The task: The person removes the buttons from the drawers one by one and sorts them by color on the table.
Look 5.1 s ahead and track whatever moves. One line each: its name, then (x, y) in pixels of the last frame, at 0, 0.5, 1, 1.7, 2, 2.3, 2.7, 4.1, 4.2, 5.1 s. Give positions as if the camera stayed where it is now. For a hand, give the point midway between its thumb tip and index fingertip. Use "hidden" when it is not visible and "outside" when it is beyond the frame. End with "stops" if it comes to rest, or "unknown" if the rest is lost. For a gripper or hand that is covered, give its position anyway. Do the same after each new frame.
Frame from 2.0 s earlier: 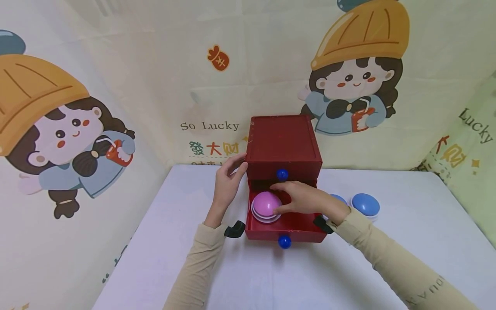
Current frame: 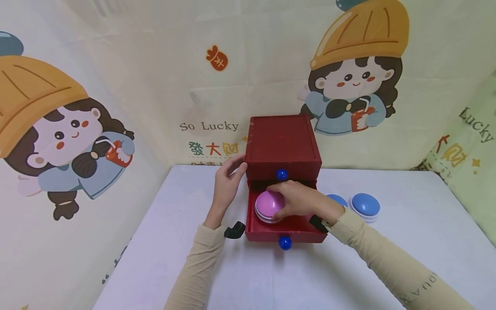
pink button with white base: (270, 206) (277, 205) (286, 202) (301, 203) (308, 204) (317, 204) (327, 206) (348, 218) (347, 220) (343, 232)
right hand: (268, 206) (276, 206) (286, 204) (301, 204) (309, 205) (318, 206) (327, 208) (348, 221) (348, 222) (344, 233)

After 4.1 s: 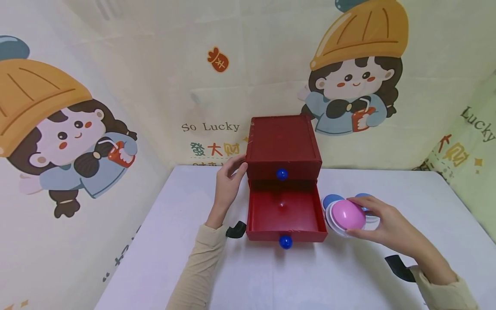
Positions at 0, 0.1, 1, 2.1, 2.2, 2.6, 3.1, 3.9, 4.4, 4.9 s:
pink button with white base: (346, 217) (346, 218) (342, 231) (343, 237) stops
right hand: (348, 219) (347, 221) (345, 232) (344, 238) (344, 238) (346, 237) (343, 228) (334, 228) (326, 233) (317, 239)

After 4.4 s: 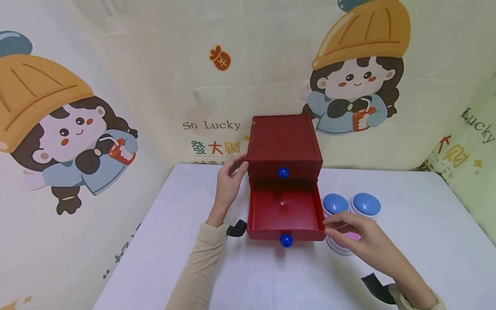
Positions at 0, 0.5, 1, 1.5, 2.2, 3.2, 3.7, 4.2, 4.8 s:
red drawer with blue knob: (287, 225) (287, 225) (287, 225) (287, 225) (286, 224) (286, 218) (285, 213) (285, 211) (285, 203)
right hand: (326, 232) (317, 237) (302, 246) (295, 249) (288, 247) (286, 238) (285, 232) (286, 228) (286, 219)

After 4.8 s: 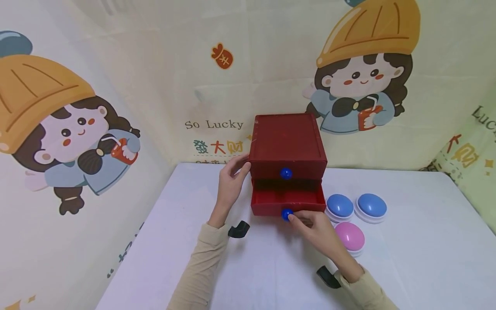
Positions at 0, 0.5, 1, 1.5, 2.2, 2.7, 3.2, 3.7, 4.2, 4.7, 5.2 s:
red drawer with blue knob: (288, 204) (287, 196) (287, 190) stops
right hand: (289, 221) (288, 211) (287, 201) (286, 197) (295, 201) (292, 206) (285, 207) (284, 207) (284, 210) (285, 215) (285, 221)

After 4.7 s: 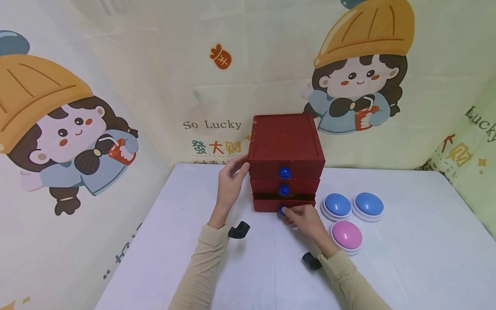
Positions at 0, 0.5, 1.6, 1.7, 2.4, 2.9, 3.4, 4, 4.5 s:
red drawer with blue knob: (284, 204) (284, 208) (285, 214) (284, 215) (285, 221) (285, 225) (285, 227) stops
right hand: (284, 214) (283, 220) (283, 230) (283, 231) (283, 239) (283, 245) (283, 247) (284, 251) (284, 252)

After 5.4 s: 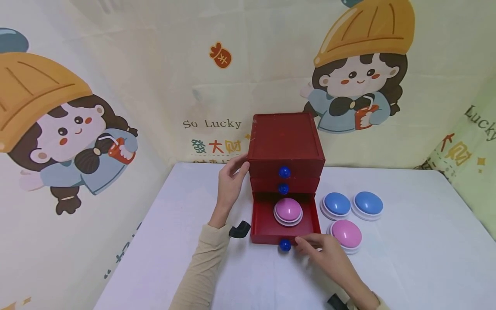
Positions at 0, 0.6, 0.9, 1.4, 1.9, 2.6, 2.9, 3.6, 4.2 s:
right hand: (296, 243) (305, 226) (306, 218) (301, 212) (294, 209) (289, 210) (288, 211) stops

